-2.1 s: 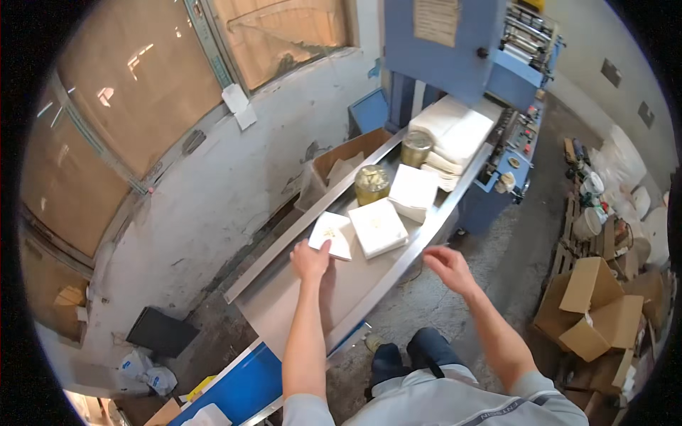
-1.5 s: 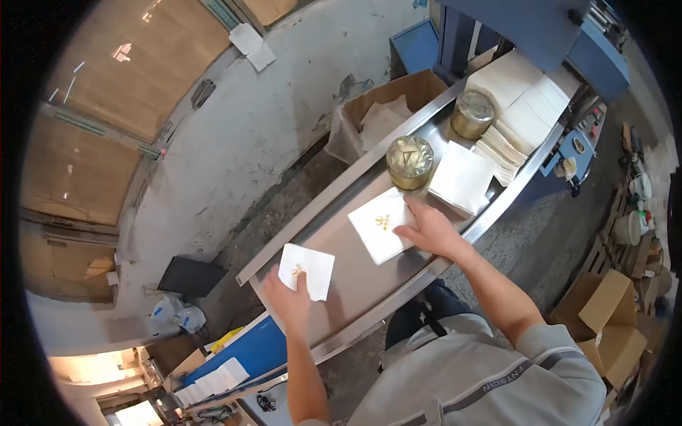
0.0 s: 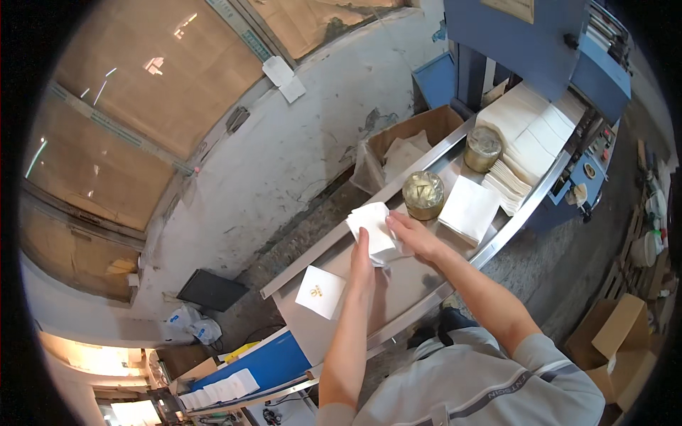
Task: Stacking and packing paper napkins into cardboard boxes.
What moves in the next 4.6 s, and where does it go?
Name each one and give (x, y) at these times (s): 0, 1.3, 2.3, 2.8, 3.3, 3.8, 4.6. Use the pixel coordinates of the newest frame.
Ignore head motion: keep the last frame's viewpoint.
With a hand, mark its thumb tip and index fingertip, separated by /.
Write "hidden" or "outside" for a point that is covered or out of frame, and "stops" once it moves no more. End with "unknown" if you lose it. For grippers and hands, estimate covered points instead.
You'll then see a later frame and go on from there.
thick stack of white napkins with gold logo: (374, 231) (401, 253) (377, 260) (375, 290) (391, 271) stops
stack of large white napkins: (469, 210) (469, 210) (469, 210) (469, 210) (453, 223) (449, 233) (434, 253)
left hand: (363, 230)/(376, 225) (412, 278)/(386, 251) (372, 253)/(383, 247) (359, 297)/(346, 284) (385, 276)/(377, 250) (424, 253)/(432, 257) (425, 253)/(414, 251)
right hand: (393, 217)/(391, 217) (412, 252)/(404, 248) (386, 256)/(388, 232) (463, 205)/(464, 182) (454, 213)/(460, 191) (453, 222)/(459, 203) (454, 231)/(450, 231)

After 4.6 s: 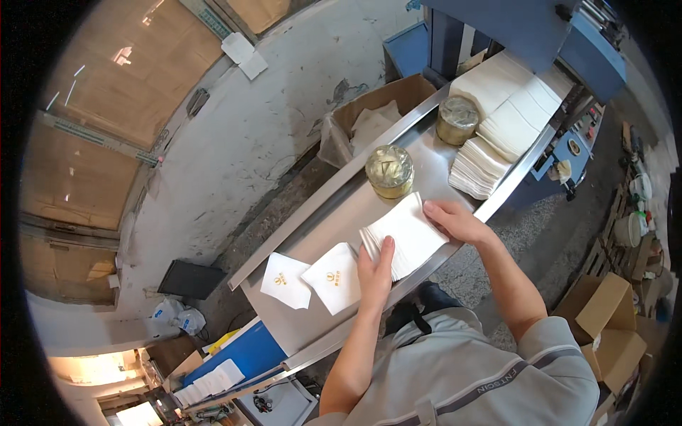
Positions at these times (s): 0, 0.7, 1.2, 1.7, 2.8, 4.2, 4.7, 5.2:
stack of large white napkins: (405, 235) (395, 222) (394, 219) (398, 220) (400, 233) (378, 224) stops
left hand: (393, 238)/(383, 233) (369, 237)/(378, 224) (343, 244)/(358, 223) (332, 237)/(361, 218) (387, 231)/(383, 221) (349, 233)/(346, 218) (343, 234)/(340, 216) (335, 230)/(338, 217)
right hand: (425, 212)/(422, 211) (425, 213)/(418, 207) (434, 206)/(422, 200) (434, 205)/(420, 206) (432, 207)/(418, 218) (438, 209)/(411, 200) (443, 206)/(410, 200) (446, 205)/(410, 197)

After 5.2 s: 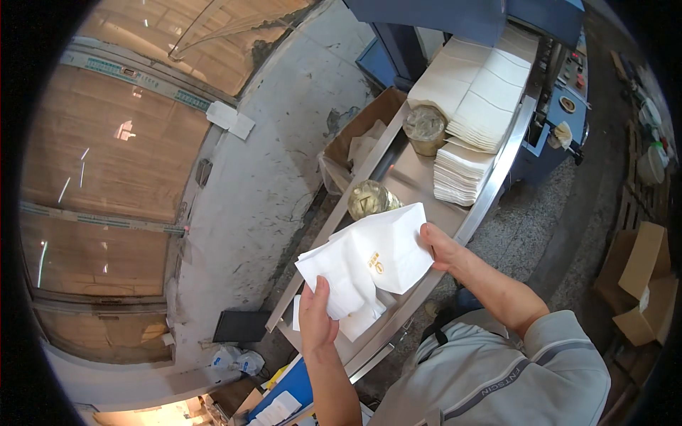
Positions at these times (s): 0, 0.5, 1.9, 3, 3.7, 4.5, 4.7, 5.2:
left hand: (323, 278)/(329, 263) (321, 277)/(328, 261) (313, 278)/(328, 261) (327, 278)/(340, 261) (330, 275)/(344, 257) (332, 275)/(343, 256) (332, 276)/(343, 255) (339, 277)/(343, 254)

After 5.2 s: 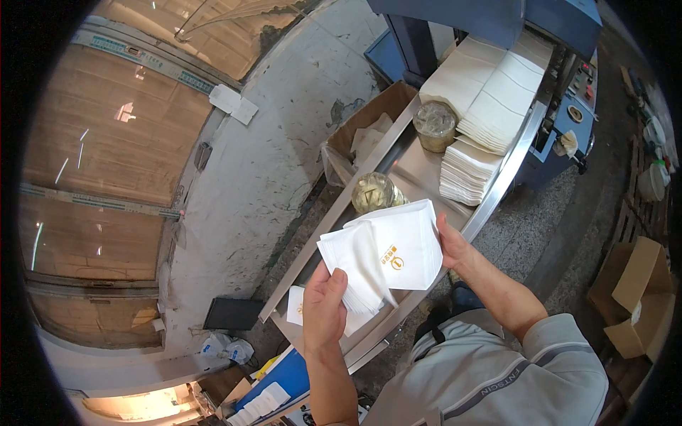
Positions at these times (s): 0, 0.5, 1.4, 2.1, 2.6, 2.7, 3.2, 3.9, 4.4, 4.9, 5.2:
stack of large white napkins: (379, 252) (380, 253) (380, 252) (383, 245) (375, 247) (373, 247) (370, 251) (369, 254) stops
left hand: (342, 271)/(346, 247) (341, 269)/(347, 246) (332, 267)/(347, 246) (411, 273)/(360, 247) (358, 266)/(340, 245) (354, 267)/(338, 247) (353, 276)/(336, 255) (346, 277)/(337, 254) (341, 279)/(333, 256) (335, 278)/(327, 255) (334, 279)/(326, 255)
right hand: (442, 213)/(407, 217) (442, 213)/(407, 217) (441, 213)/(406, 218) (414, 242)/(398, 222) (403, 245)/(394, 225) (406, 241)/(395, 226) (407, 247)/(393, 225) (416, 238)/(398, 224) (411, 248)/(394, 225) (415, 244)/(396, 225) (418, 244)/(397, 225)

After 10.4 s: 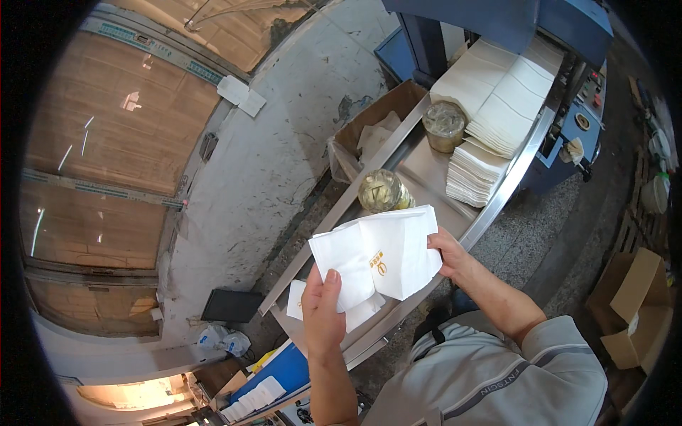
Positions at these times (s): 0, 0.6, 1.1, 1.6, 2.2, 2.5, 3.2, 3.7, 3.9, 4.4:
stack of large white napkins: (374, 255) (379, 251) (384, 246) (407, 244) (417, 251) (418, 252) (421, 249) (395, 266) (381, 283) (369, 290)
loose white napkin: hidden hidden hidden (327, 259) (344, 252) (376, 253) (410, 125) (406, 123) (406, 123) (376, 103)
loose white napkin: hidden hidden hidden hidden hidden hidden (355, 126) (375, 147) stops
left hand: (336, 273)/(336, 249) (355, 281)/(361, 254) (384, 272)/(362, 257) (320, 279)/(319, 267) (353, 294)/(345, 294) (392, 291)/(388, 294) (353, 183)/(337, 170) (390, 276)/(382, 260) (378, 286)/(365, 273) (354, 301)/(355, 286)
right hand: (427, 244)/(405, 224) (422, 245)/(405, 224) (411, 251)/(406, 227) (427, 247)/(416, 224) (427, 253)/(417, 234) (417, 254)/(405, 236) (439, 253)/(429, 230) (411, 243)/(404, 233) (412, 176)/(403, 142) (390, 89)/(380, 68)

